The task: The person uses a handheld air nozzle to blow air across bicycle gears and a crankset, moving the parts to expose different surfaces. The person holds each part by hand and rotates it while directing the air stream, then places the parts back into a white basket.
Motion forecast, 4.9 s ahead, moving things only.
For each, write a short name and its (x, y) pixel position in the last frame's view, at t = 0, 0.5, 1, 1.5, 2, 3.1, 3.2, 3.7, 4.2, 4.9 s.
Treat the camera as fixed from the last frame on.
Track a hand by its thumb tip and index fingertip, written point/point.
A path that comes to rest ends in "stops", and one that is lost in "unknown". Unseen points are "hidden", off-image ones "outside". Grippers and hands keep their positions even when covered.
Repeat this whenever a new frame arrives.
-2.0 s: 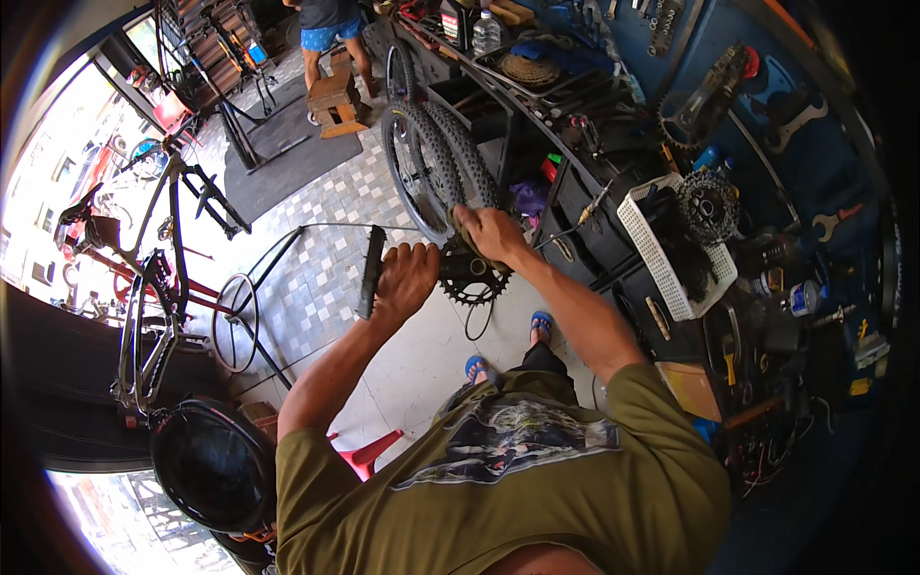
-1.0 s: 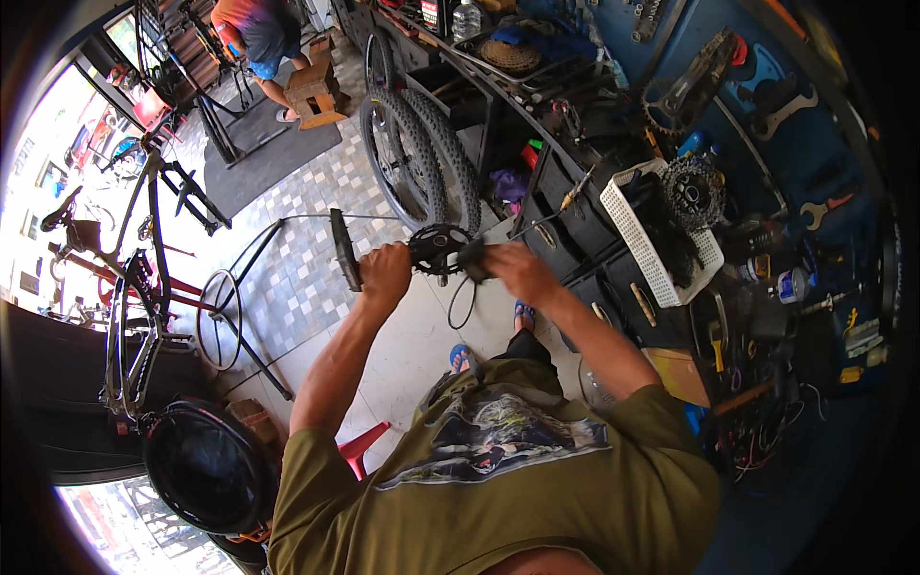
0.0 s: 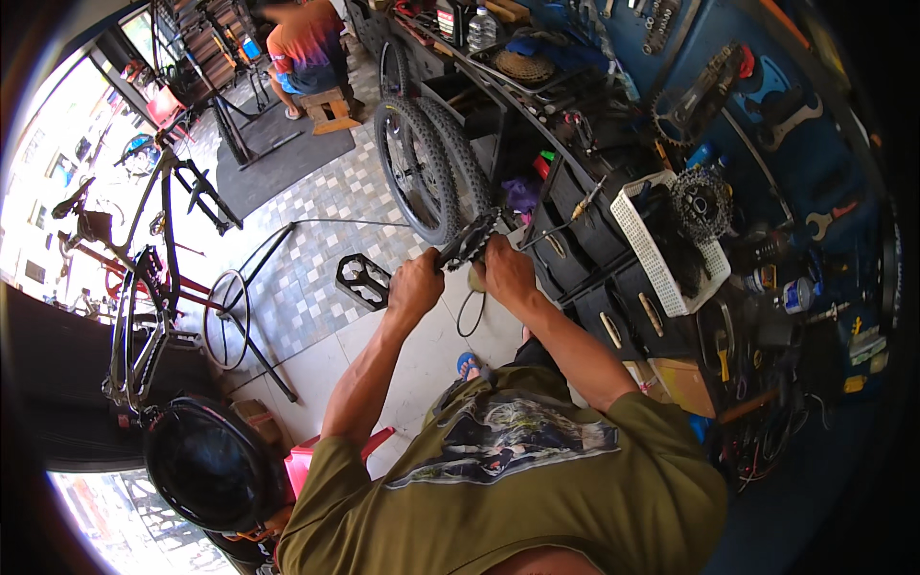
black crankset with pedal and spindle: (457, 247) (434, 243) (397, 246) (496, 293) (559, 250) (593, 226) (589, 223) (574, 226) (590, 229) (567, 214)
olive green rag: (479, 273) (499, 303) (585, 207) (591, 139) stops
left hand: (436, 270)/(435, 260) (418, 257)/(419, 248) (414, 274)/(409, 276) (498, 325)/(492, 325) (568, 285)/(563, 290) (569, 246)/(572, 229) (565, 242)/(568, 224) (547, 250)/(551, 227) (570, 257)/(569, 233) (573, 250)/(554, 224)
right hand: (473, 265)/(491, 245) (483, 285)/(485, 289) (581, 196)/(605, 176) (701, 233)/(711, 226) (716, 242)/(724, 225) (697, 247)/(677, 222) (689, 245)/(666, 219) (683, 245)/(659, 226) (670, 247)/(644, 229) (639, 266)/(609, 219)

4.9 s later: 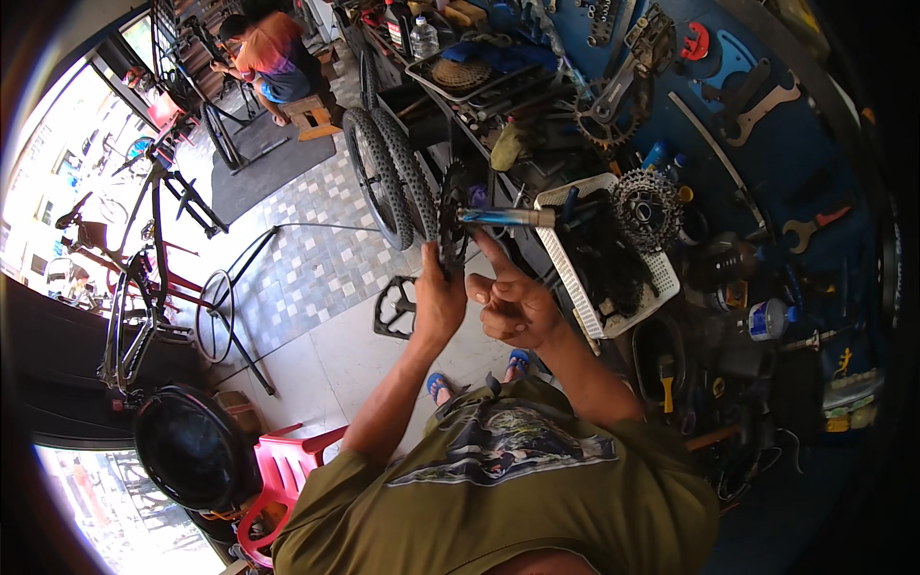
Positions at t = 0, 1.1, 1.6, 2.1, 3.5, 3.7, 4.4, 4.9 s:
black crankset with pedal and spindle: (451, 230) (452, 226) (450, 234) (444, 229) (461, 254) (463, 256) (461, 263) (470, 279)
left hand: (458, 267)/(437, 240) (462, 260)/(449, 243) (448, 267)/(435, 247) (451, 262)/(439, 246) (483, 290)/(475, 279) (487, 294)/(481, 284) (479, 294)/(477, 282) (440, 244)/(439, 253)
right hand: (497, 289)/(471, 237) (489, 246)/(472, 218) (506, 258)/(519, 204) (488, 258)/(462, 213) (495, 264)/(471, 219) (495, 259)/(475, 221) (583, 242)/(594, 198) (554, 298)/(536, 237)

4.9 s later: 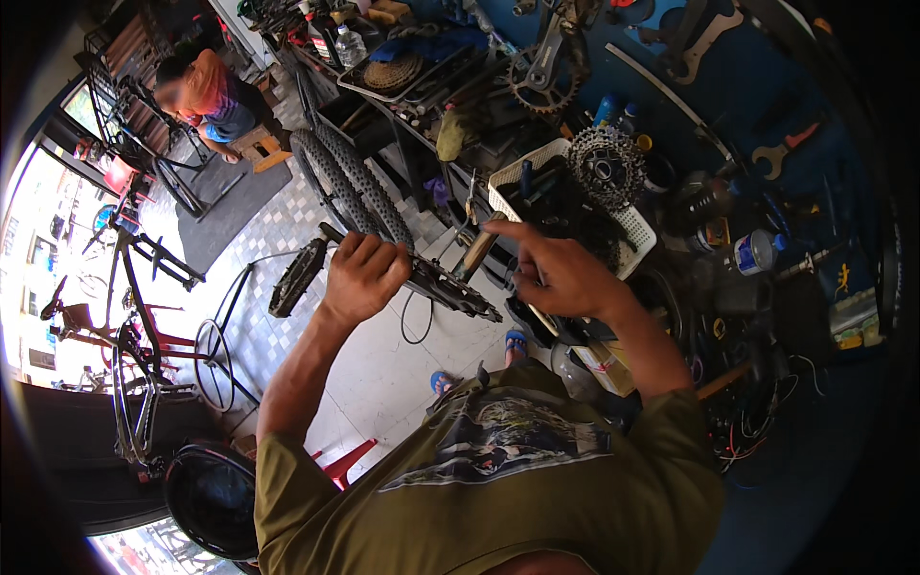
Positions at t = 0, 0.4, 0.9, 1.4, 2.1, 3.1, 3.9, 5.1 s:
black crankset with pedal and spindle: (436, 280) (436, 270) (440, 279) (434, 280) (451, 299) (447, 269) (431, 283) (442, 311)
left hand: (399, 251)/(398, 261) (390, 255)/(389, 257) (402, 268)/(400, 268) (389, 276)/(389, 272) (406, 279)/(408, 285) (460, 295)/(431, 287) (455, 304)/(430, 283) (450, 328)/(412, 301)
right hand: (525, 281)/(491, 223) (513, 259)/(483, 210) (493, 276)/(450, 251) (526, 285)/(486, 261) (549, 257)/(515, 221) (651, 202)/(657, 205) (523, 252)/(487, 209) (526, 274)/(500, 217)

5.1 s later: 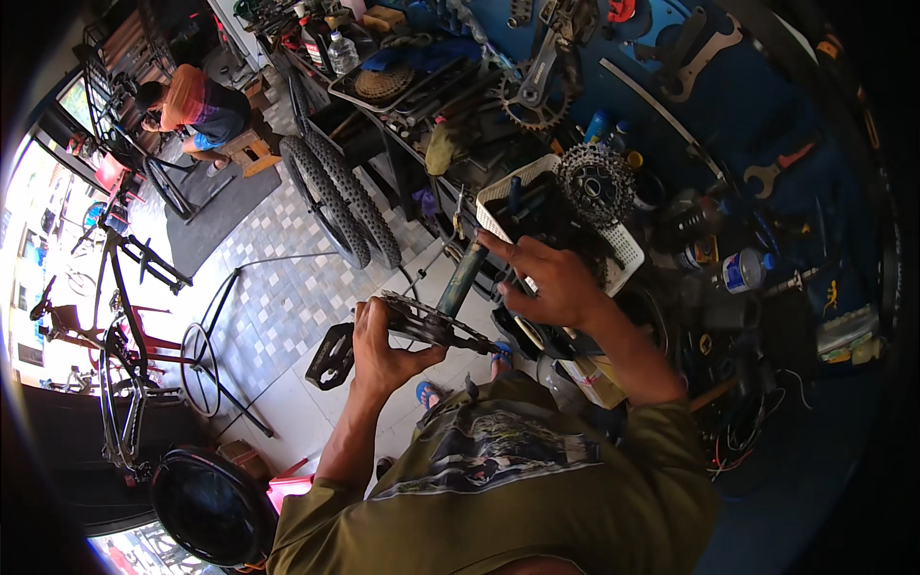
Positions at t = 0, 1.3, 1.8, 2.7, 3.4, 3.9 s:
black crankset with pedal and spindle: (425, 325) (441, 323) (419, 303) (450, 314) (443, 327) (444, 342)
left hand: (434, 341)/(396, 315) (430, 344)/(405, 320) (427, 324)/(394, 300) (438, 332)/(419, 315) (410, 325)/(408, 328) (411, 337)/(408, 339)
right hand: (510, 289)/(485, 233) (525, 286)/(487, 255) (652, 191)/(669, 154) (646, 216)/(653, 198) (536, 291)/(498, 255) (534, 269)/(499, 246)

